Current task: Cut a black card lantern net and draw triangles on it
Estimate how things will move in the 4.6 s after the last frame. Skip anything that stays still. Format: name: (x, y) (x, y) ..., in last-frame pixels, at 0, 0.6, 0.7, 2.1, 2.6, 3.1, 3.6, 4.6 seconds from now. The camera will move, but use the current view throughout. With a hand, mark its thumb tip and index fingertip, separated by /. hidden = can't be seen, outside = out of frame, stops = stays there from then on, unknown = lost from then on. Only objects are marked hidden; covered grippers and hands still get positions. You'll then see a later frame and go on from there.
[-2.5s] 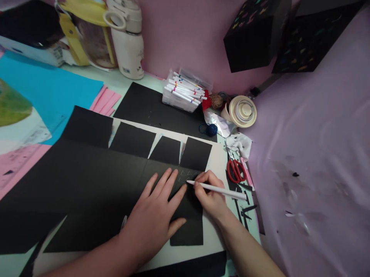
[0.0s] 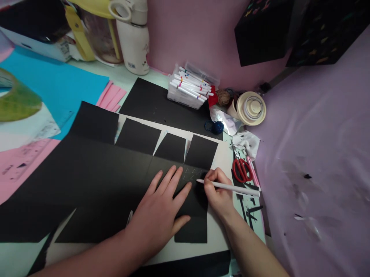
white marker pen: (228, 187) (224, 189) (223, 189) (224, 188) (222, 189) (231, 184) (232, 177) (227, 181)
left hand: (190, 214)/(191, 185) (191, 215)/(191, 185) (191, 214)/(191, 184) (186, 213)/(191, 184) (186, 213)/(191, 183) (189, 214)/(190, 185) (189, 214)/(189, 185) (187, 200)/(184, 183)
right hand: (205, 179)/(212, 186) (202, 179)/(206, 185) (201, 180)/(204, 185) (202, 178)/(206, 184) (199, 181)/(204, 186) (209, 173)/(213, 181) (213, 168)/(214, 166) (212, 174)/(207, 173)

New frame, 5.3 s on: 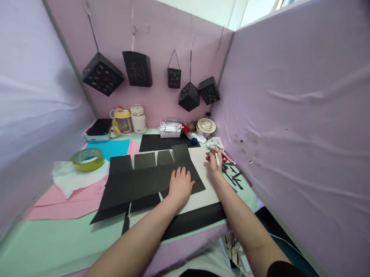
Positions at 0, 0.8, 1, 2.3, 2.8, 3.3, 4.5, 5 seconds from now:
white marker pen: (217, 159) (213, 159) (210, 160) (205, 158) (200, 159) (202, 160) (198, 162) (198, 161)
black card lantern net: (147, 182) (146, 181) (146, 181) (143, 186) stops
left hand: (193, 180)/(190, 172) (197, 185)/(194, 178) (197, 185)/(194, 178) (202, 188)/(195, 178) (205, 190)/(196, 177) (208, 192)/(196, 179) stops
right hand: (210, 153)/(211, 150) (210, 152)/(208, 149) (204, 154)/(201, 150) (193, 158)/(193, 159) (193, 161)/(192, 163) (193, 160)/(191, 161) (192, 165)/(194, 167) (192, 164)/(194, 166)

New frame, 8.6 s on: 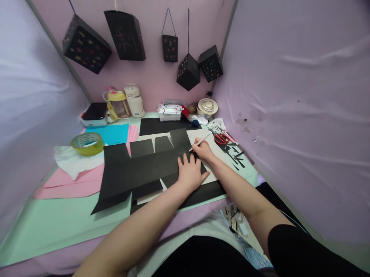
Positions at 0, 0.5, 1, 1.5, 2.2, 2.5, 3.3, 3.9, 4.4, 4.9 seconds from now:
left hand: (209, 171)/(198, 159) (209, 171)/(199, 159) (209, 171)/(198, 159) (209, 171)/(199, 159) (209, 171)/(198, 158) (209, 171)/(198, 159) (208, 180)/(197, 160) (206, 179)/(198, 160) unknown

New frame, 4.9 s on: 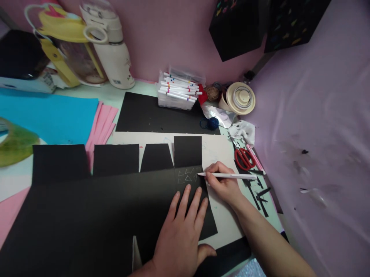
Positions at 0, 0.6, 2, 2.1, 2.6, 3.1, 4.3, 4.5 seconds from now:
white marker pen: (227, 175) (235, 175) hidden (311, 219) (227, 171) stops
black card lantern net: (109, 210) (109, 210) (117, 212) (120, 212) (120, 206) stops
left hand: (217, 245)/(208, 200) (219, 247)/(208, 200) (224, 255)/(208, 199) (226, 255)/(208, 199) (211, 222)/(206, 199) (211, 222)/(206, 195) unknown
right hand: (207, 173)/(211, 178) (214, 168)/(213, 171) outside/(306, 237) (287, 210)/(254, 198) (213, 174)/(216, 177) stops

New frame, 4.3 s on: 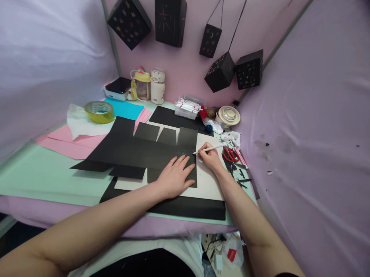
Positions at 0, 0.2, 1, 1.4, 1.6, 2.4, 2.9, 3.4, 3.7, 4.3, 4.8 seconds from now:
white marker pen: (209, 149) (209, 149) (210, 149) (210, 148) (210, 149) (211, 150) (211, 149) (211, 149) (224, 147) (220, 147) (221, 146)
right hand: (200, 151)/(202, 153) (200, 151)/(201, 153) (202, 152)/(204, 153) (202, 152)/(204, 153) (202, 152)/(204, 153) (200, 152)/(203, 154) (201, 152)/(203, 154) (201, 152)/(204, 154) (212, 146)/(213, 148) stops

